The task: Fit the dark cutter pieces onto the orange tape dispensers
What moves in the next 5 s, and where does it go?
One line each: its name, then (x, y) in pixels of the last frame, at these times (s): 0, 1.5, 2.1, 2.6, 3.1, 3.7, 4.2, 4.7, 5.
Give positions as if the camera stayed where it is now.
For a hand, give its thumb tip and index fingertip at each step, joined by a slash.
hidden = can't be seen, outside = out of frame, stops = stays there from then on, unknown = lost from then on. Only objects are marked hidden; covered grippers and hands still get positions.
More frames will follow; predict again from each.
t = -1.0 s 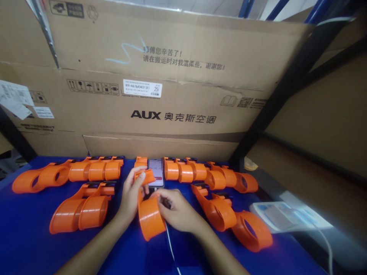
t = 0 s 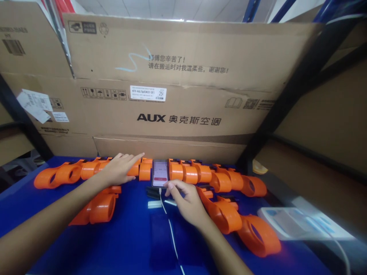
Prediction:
orange tape dispenser: hidden (139, 179) (166, 206) (161, 209) (160, 210) (140, 210) (147, 211) (160, 215) (160, 218)
left hand: (136, 175)/(144, 153) (139, 195)/(153, 165) (162, 179)/(160, 159) (162, 180)/(160, 167) (161, 179)/(159, 166) (145, 168)/(150, 162) (151, 172)/(153, 165) (164, 182)/(164, 180) (165, 183)/(165, 181)
right hand: (170, 183)/(168, 194) (171, 180)/(166, 173) (168, 182)/(166, 175) (169, 188)/(166, 192) (169, 188)/(167, 194) (155, 199)/(156, 204) (158, 197)/(156, 200) (169, 190)/(165, 173) (168, 190)/(164, 176)

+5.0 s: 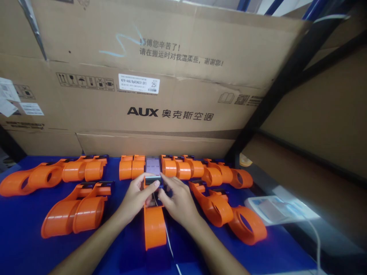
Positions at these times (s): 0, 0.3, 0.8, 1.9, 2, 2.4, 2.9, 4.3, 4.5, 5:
orange tape dispenser: (154, 218) (152, 219) (150, 216) (150, 219) (150, 219) (151, 220) (152, 219) (147, 214) (148, 214) (149, 218)
dark cutter piece: hidden hidden hidden hidden hidden (151, 182) (152, 182) (162, 178) (162, 178) (160, 192)
left hand: (159, 181)/(158, 179) (159, 181)/(158, 180) (156, 177)/(155, 177) (157, 181)/(156, 180) (157, 182)/(155, 180) (158, 182)/(156, 181) (159, 182)/(156, 180) (146, 169)/(148, 181) (146, 170)/(148, 181) (149, 173)/(150, 183)
right hand: (162, 188)/(158, 173) (161, 188)/(156, 174) (162, 192)/(157, 169) (164, 190)/(157, 173) (163, 188)/(157, 174) (173, 181)/(173, 187) (173, 187)/(172, 189) (168, 181)/(165, 176) (168, 182)/(165, 178) (156, 192)/(155, 190)

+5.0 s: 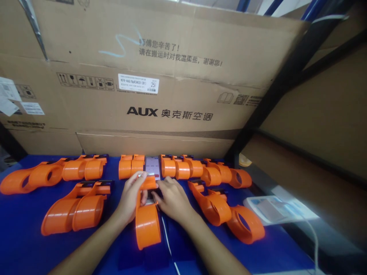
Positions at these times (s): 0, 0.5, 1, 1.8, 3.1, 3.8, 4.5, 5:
orange tape dispenser: (147, 216) (149, 218) (152, 224) (149, 217) (147, 216) (160, 187) (105, 161) (109, 168)
silver metal blade: (149, 174) (152, 177) (155, 182) (163, 176) (160, 195) (160, 196) stops
left hand: (148, 172)/(149, 182) (151, 176)/(153, 179) (157, 183)/(156, 180) (151, 178)/(151, 175) (149, 175)/(149, 175) (161, 199)/(151, 165) (106, 169)/(110, 149) (109, 174)/(115, 153)
right hand: (155, 191)/(154, 189) (163, 180)/(159, 177) (158, 182)/(156, 181) (166, 175)/(165, 177) (164, 184)/(159, 182) (165, 198)/(161, 171) (174, 186)/(158, 174) (176, 184)/(159, 173)

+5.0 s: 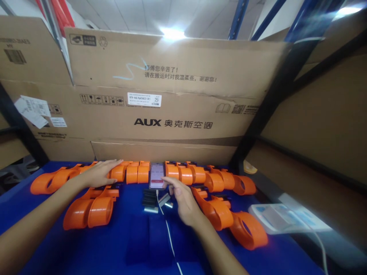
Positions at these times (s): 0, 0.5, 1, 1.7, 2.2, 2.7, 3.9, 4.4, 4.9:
orange tape dispenser: (102, 209) (104, 209) (122, 228) (161, 216) (158, 210) (157, 210) hidden hidden hidden
left hand: (118, 178)/(124, 160) (100, 220)/(124, 201) (120, 240)/(147, 220) (158, 186)/(160, 169) (158, 179)/(158, 172) (157, 181)/(156, 173) unknown
right hand: (178, 187)/(163, 178) (178, 188)/(163, 178) (167, 189)/(160, 181) (162, 184)/(161, 175) (163, 187)/(164, 175) (165, 193)/(165, 196) (164, 196)/(163, 197) (166, 204)/(163, 202) (166, 209)/(162, 208)

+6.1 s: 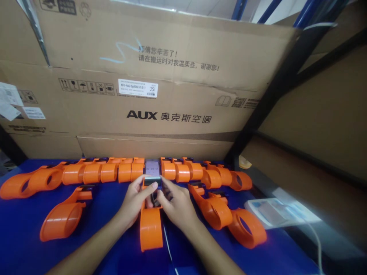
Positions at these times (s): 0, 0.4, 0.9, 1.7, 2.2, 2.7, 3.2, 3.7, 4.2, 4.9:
right hand: (160, 190)/(157, 177) (160, 190)/(156, 180) (161, 193)/(157, 174) (162, 195)/(156, 177) (162, 192)/(157, 174) (162, 193)/(158, 178) (164, 192)/(157, 181) (168, 184)/(167, 189) (170, 196)/(168, 198) (168, 188)/(163, 185)

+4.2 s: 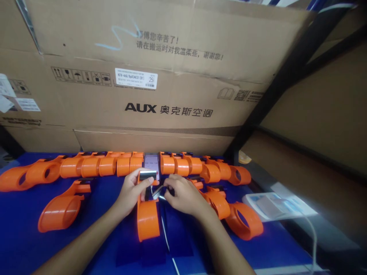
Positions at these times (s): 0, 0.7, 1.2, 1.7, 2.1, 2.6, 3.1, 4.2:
orange tape dispenser: (147, 212) (148, 212) (147, 210) (147, 209) (148, 211) (148, 212) (151, 218) (149, 212)
dark cutter piece: (148, 176) (148, 176) (154, 175) (163, 177) (163, 186) hidden hidden hidden
silver metal blade: hidden hidden hidden (146, 169) (147, 171) (148, 172) (154, 177) (160, 172)
right hand: (168, 190)/(166, 191) (166, 181)/(161, 179) (159, 182)/(154, 171) (164, 179)/(161, 175) (161, 186)/(158, 183) (161, 183)/(157, 180) (159, 178)/(157, 178) (166, 173)/(165, 173)

